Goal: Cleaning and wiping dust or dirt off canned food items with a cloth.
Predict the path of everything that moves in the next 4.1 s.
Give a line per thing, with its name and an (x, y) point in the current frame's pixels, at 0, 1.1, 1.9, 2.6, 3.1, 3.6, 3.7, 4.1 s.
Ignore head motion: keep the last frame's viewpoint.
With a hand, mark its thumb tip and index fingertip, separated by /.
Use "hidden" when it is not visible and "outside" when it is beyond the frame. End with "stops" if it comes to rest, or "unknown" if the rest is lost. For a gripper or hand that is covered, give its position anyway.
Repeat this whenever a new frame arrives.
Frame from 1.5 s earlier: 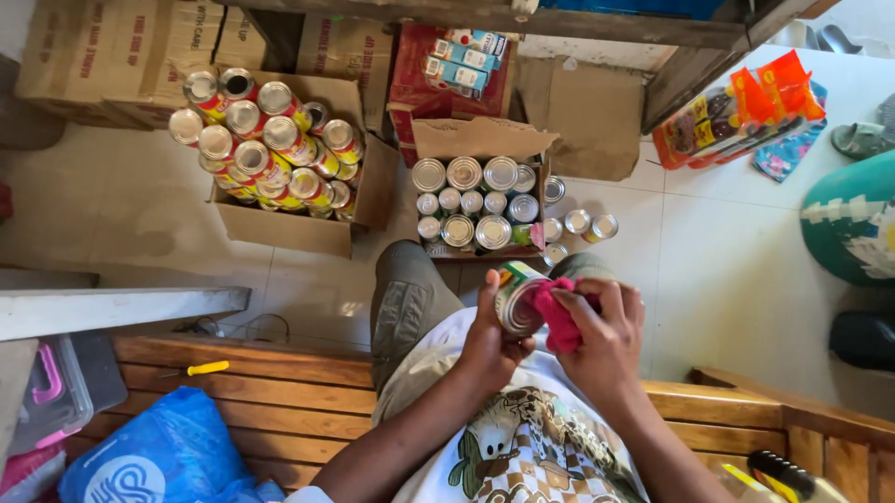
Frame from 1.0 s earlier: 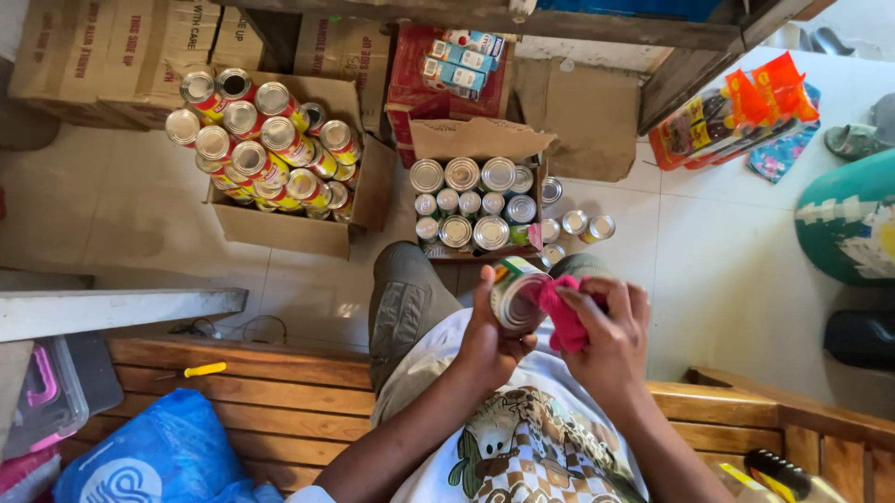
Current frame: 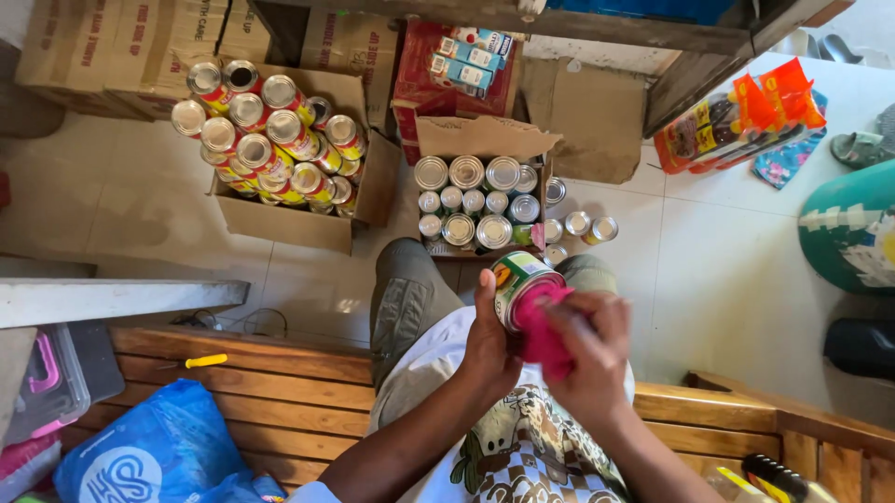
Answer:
green-labeled food can: (526, 289) (524, 293) (507, 290) (501, 306) (507, 302) (501, 300) (512, 298) (516, 292)
pink cloth: (545, 327) (556, 311) (521, 348) (527, 340) (539, 328) (530, 327) (516, 332) (549, 312)
left hand: (482, 276)/(534, 280) (488, 278)/(528, 281) (466, 272)/(521, 280) (459, 287)/(506, 294) (464, 267)/(511, 295) (463, 268)/(507, 291) (471, 275)/(514, 294) (476, 266)/(522, 289)
right hand: (545, 333)/(540, 306) (550, 312)/(556, 282) (522, 368)/(512, 328) (523, 355)/(525, 319) (534, 336)/(536, 307) (521, 333)/(526, 303) (516, 337)/(512, 309) (548, 313)/(543, 287)

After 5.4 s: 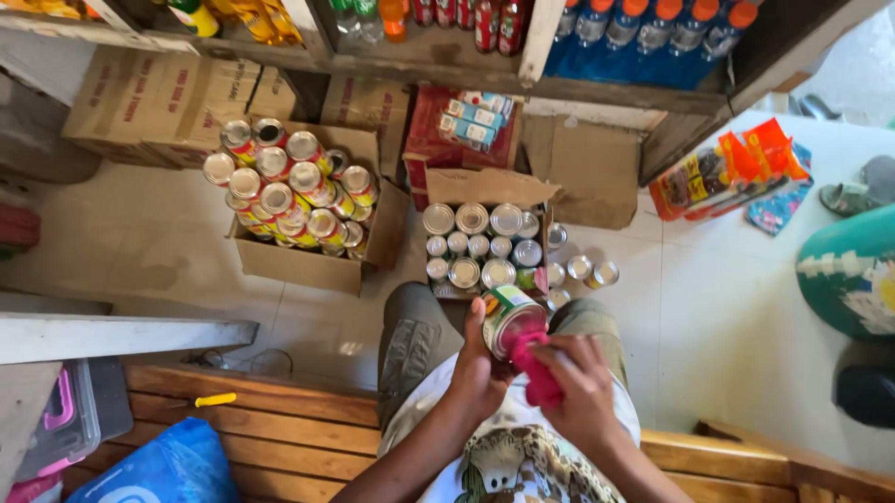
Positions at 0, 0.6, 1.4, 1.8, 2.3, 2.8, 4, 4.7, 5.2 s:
pink cloth: (536, 367) (561, 345) (548, 364) (526, 371) (533, 372) (542, 370) (550, 343) (539, 347) (531, 357)
left hand: (474, 304)/(515, 306) (488, 309)/(532, 327) (482, 304)/(525, 312) (476, 299)/(515, 302) (479, 307)/(520, 315) (479, 302)/(508, 317) (487, 298)/(515, 334) (493, 298)/(520, 336) (487, 312)/(523, 339)
right hand: (528, 367)/(528, 346) (555, 356)/(558, 319) (538, 370)/(538, 347) (520, 381)/(517, 354) (522, 369)/(523, 354) (544, 373)/(531, 350) (550, 342)/(543, 324) (541, 341)/(539, 333) (526, 360)/(527, 338)

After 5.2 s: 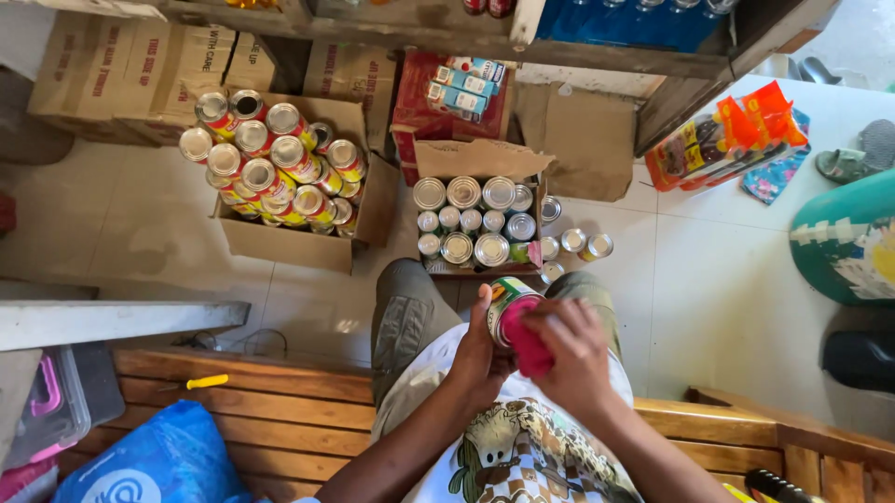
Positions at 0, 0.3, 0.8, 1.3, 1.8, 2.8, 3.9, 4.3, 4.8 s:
green-labeled food can: (513, 310) (510, 308) (510, 309) (519, 319) (515, 310) (501, 305) (515, 328) (525, 354) (524, 350)
pink cloth: (526, 337) (520, 348) (548, 329) (544, 331) (544, 323) (581, 373) (572, 380) (549, 358) (543, 359)
left hand: (480, 291)/(517, 318) (474, 287)/(514, 301) (473, 288)/(516, 302) (485, 301)/(521, 317) (486, 284)/(514, 311) (455, 285)/(510, 291) (531, 355)/(512, 282) (549, 384)/(544, 310) (541, 381)/(540, 309)
right hand: (521, 340)/(522, 317) (512, 345)/(512, 331) (545, 330)/(547, 305) (545, 329)/(545, 307) (545, 328)/(542, 306) (571, 379)/(574, 347) (562, 394)/(556, 347) (532, 362)/(540, 327) (536, 371)/(532, 332)

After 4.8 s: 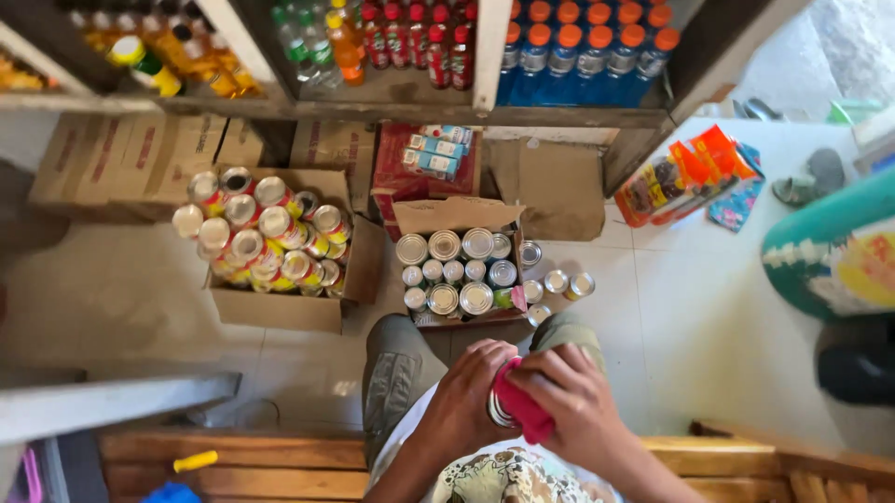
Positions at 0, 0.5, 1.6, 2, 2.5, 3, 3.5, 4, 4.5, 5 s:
green-labeled food can: (505, 394) (497, 393) (502, 390) (503, 383) (507, 371) (508, 364) (508, 368) (509, 376) stops
left hand: (525, 424)/(514, 353) (511, 416)/(511, 352) (521, 417)/(511, 352) (522, 418)/(511, 349) (524, 405)/(518, 337) (524, 383)/(509, 329) (521, 388)/(508, 333) (523, 400)/(514, 339) (518, 398)/(507, 340) (516, 401)/(506, 342)
right hand: (517, 414)/(509, 376) (514, 410)/(495, 379) (523, 401)/(509, 371) (506, 416)/(492, 387) (511, 405)/(496, 382) (512, 397)/(501, 380) (513, 399)/(495, 386) (509, 398)/(503, 395) (510, 410)/(501, 404) (514, 425)/(498, 402)

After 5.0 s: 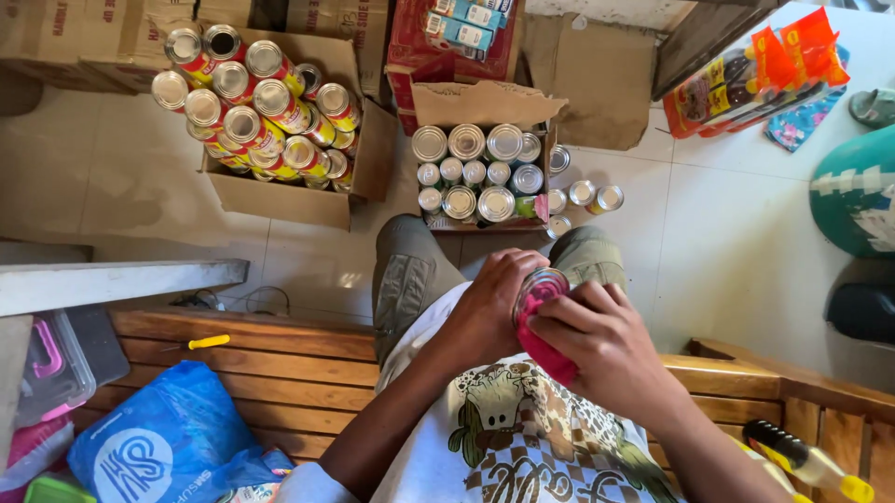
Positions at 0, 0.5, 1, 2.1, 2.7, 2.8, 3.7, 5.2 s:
green-labeled food can: (537, 298) (535, 299) (534, 300) (531, 306) (529, 304) (528, 301) (524, 295) (506, 281)
pink cloth: (544, 340) (559, 343) (561, 333) (632, 299) (588, 304) (574, 323) (587, 296) (564, 277)
left hand: (544, 323)/(544, 261) (555, 337)/(541, 256) (548, 337)/(537, 257) (547, 348)/(535, 266) (507, 268)/(536, 271) (509, 268)/(534, 272) (486, 264)/(537, 261) (479, 261)/(501, 260)
right hand: (542, 349)/(528, 324) (551, 344)/(543, 326) (553, 331)/(545, 313) (630, 280)/(624, 272) (576, 307)/(570, 285) (556, 328)/(546, 308) (579, 281)/(579, 269) (557, 264)/(557, 256)

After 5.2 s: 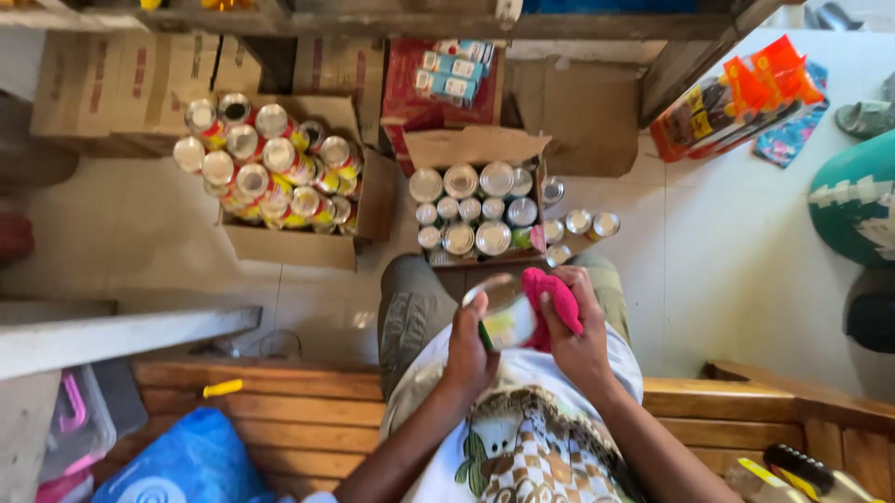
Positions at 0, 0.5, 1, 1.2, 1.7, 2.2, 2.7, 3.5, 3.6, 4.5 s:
pink cloth: (551, 305) (556, 302) (550, 298) (549, 297) (555, 293) (544, 311) (529, 344) (554, 293) (557, 288) (540, 305)
left hand: (473, 294)/(495, 291) (483, 289)/(511, 281) (477, 282)/(507, 272) (460, 276)/(504, 268) (486, 289)/(502, 279) (478, 280)/(505, 271) (471, 286)/(499, 272) (480, 285)/(501, 280) (474, 291)/(494, 284) (468, 287)/(496, 277)
right hand: (543, 293)/(543, 285) (545, 285)/(542, 280) (538, 283)/(538, 278) (545, 282)/(548, 278) (542, 279)/(548, 267) (534, 299)/(536, 292) (516, 340)/(517, 319) (546, 278)/(551, 271) (548, 277)/(549, 270) (532, 290)/(537, 283)

